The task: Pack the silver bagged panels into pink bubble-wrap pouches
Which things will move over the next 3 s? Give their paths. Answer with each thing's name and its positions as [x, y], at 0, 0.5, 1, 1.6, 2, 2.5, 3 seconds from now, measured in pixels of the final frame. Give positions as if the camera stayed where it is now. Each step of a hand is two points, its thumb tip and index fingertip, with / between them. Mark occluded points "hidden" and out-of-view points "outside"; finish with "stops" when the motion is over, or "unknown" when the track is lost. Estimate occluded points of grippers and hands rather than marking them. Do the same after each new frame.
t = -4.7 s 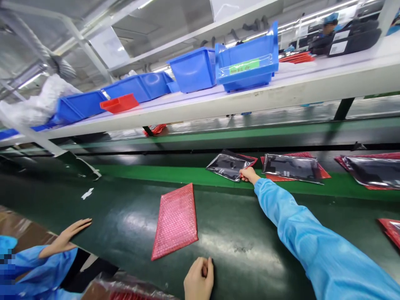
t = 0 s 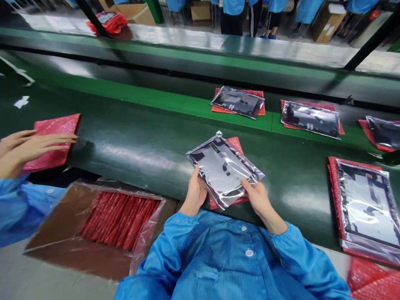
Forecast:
silver bagged panel: [224, 169] [280, 190] [285, 194] [260, 201] [260, 185] [261, 179] [236, 194]
pink bubble-wrap pouch: [235, 150] [186, 173] [181, 169] [203, 158] [204, 153] [207, 157] [209, 150]
left hand: [203, 166]/[207, 168] [189, 159]/[196, 156] [206, 173]/[207, 177] [218, 182]/[224, 182] [214, 181]/[212, 183] [225, 189]/[226, 195] [217, 176]/[213, 171]
right hand: [237, 182]/[235, 184] [306, 196]/[303, 198] [310, 198]/[309, 199] [286, 195]/[284, 194] [286, 182]/[281, 184] [290, 180]/[281, 182] unknown

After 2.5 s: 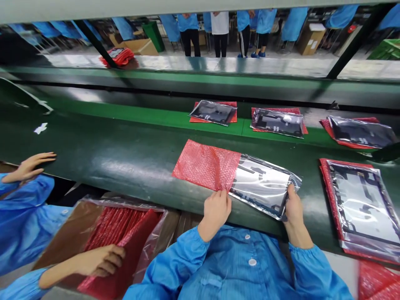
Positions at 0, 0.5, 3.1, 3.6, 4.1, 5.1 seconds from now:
silver bagged panel: [261, 185] [236, 200] hidden hidden hidden hidden
pink bubble-wrap pouch: [206, 166] [208, 158] hidden hidden [134, 162] [134, 162]
silver bagged panel: [213, 112] [213, 112] [213, 112] [192, 110] [183, 108] [260, 176]
pink bubble-wrap pouch: [230, 108] [230, 108] [230, 108] [208, 109] [199, 109] [191, 158]
left hand: [226, 196]/[227, 202] [217, 183]/[213, 179] unknown

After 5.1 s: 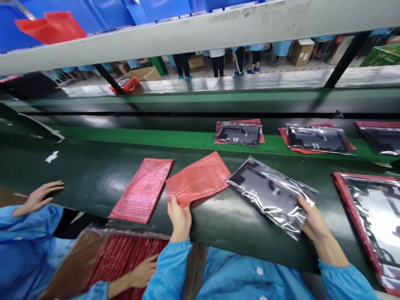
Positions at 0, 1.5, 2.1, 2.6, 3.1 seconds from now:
silver bagged panel: [272, 194] [295, 228] [284, 205] [280, 198] [250, 229]
pink bubble-wrap pouch: [198, 178] [218, 173] [223, 175] [219, 180] [212, 178]
left hand: [171, 191]/[174, 192] [235, 186]/[235, 190] [233, 205]/[234, 203] [240, 213]/[241, 217] [218, 206]/[219, 203]
right hand: [290, 194]/[287, 193] [333, 219]/[327, 219] [311, 191]/[305, 200] [307, 185]/[301, 195] [294, 224]/[276, 216]

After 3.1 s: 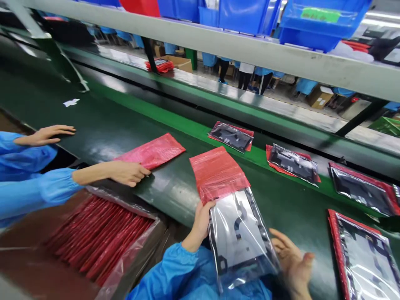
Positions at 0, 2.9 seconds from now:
pink bubble-wrap pouch: [217, 174] [144, 166]
left hand: [216, 202]/[215, 200] [129, 176]/[128, 170]
right hand: [283, 242]/[264, 230] [197, 186]/[201, 186]

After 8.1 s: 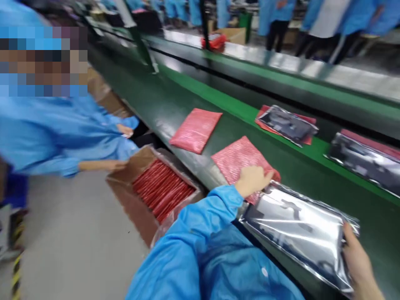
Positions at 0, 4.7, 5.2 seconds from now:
pink bubble-wrap pouch: [242, 165] [189, 115] [191, 126]

